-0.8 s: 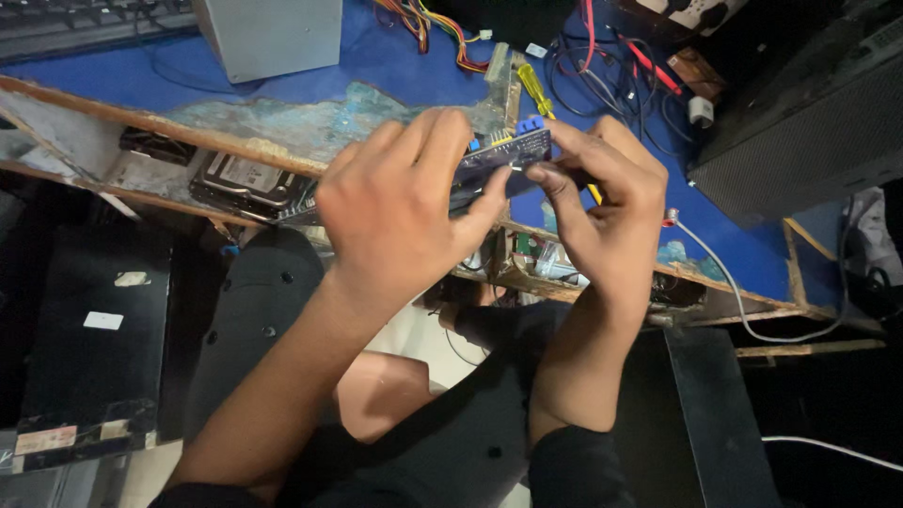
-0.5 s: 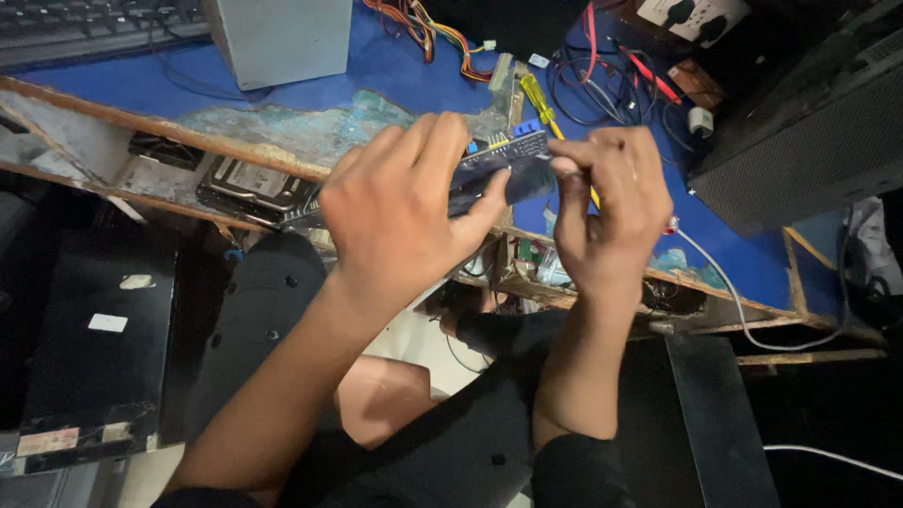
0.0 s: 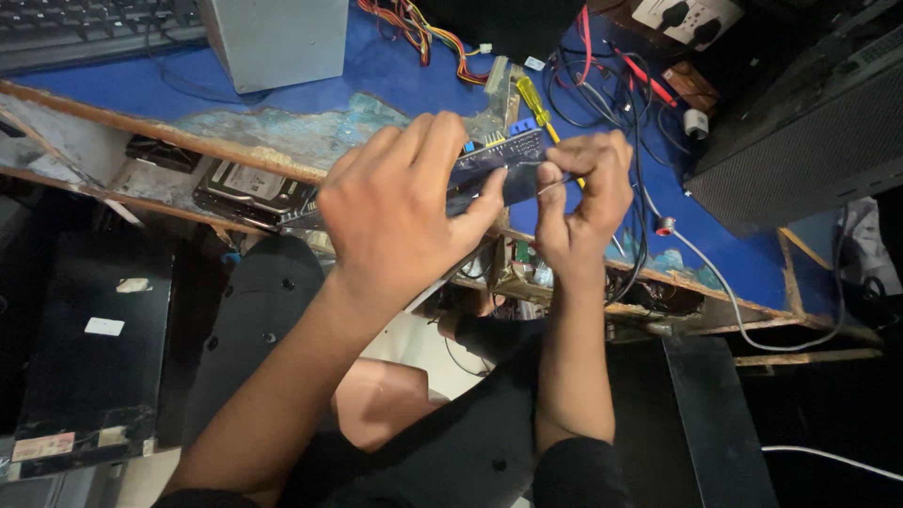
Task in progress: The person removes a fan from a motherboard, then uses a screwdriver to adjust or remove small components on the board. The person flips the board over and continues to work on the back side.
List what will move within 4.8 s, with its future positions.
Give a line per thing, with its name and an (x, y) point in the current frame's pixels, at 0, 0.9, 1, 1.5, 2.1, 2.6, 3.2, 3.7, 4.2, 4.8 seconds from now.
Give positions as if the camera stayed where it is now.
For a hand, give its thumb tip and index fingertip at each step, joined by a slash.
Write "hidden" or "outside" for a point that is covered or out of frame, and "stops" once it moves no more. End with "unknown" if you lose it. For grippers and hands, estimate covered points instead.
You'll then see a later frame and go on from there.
right hand: (545, 163)/(558, 162) (526, 168)/(544, 173) (527, 171)/(541, 167) (528, 184)/(527, 172) (525, 188)/(522, 169) (526, 180)/(527, 171) (528, 179)/(528, 171) (529, 180)/(525, 168) (524, 180)/(520, 172) (501, 190)/(522, 182)

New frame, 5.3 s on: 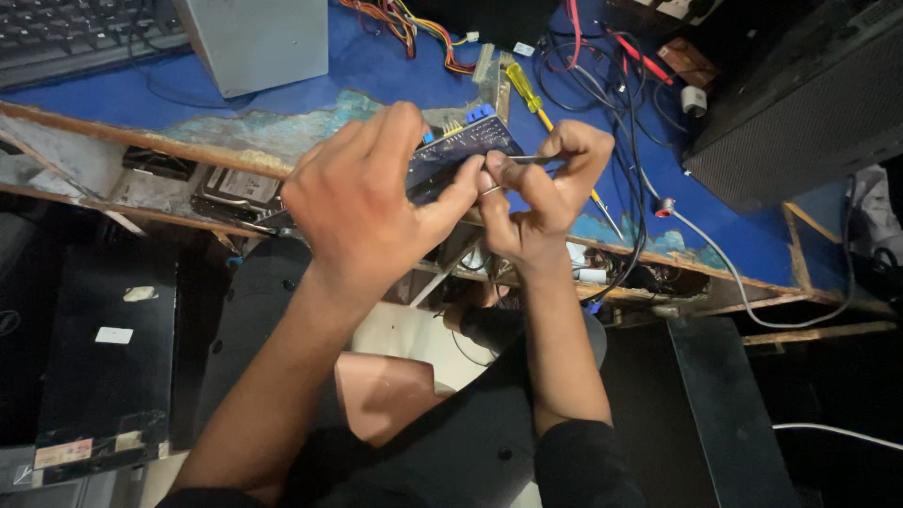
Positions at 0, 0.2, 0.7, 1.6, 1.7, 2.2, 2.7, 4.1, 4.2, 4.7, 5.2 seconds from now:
dark blue motherboard: (420, 179) (420, 178) (413, 172) (427, 165) (437, 158) (454, 147) (487, 148) (481, 150) stops
left hand: (475, 155)/(414, 147) (476, 157)/(415, 147) (465, 152)/(405, 143) (466, 156)/(422, 131) (472, 151)/(431, 125) (489, 124)/(474, 48) (523, 125)/(521, 56) (522, 126)/(523, 85) (519, 131)/(524, 84) (520, 127)/(517, 95) (527, 123)/(518, 94)
right hand: (482, 182)/(502, 171) (484, 187)/(501, 164) (474, 175)/(491, 166) (506, 150)/(525, 147) (514, 143)/(532, 141) (580, 97)/(583, 101) (566, 115)/(570, 96) (552, 123)/(596, 138) (552, 124)/(595, 136) (555, 122)/(592, 131) (552, 123)/(599, 124)

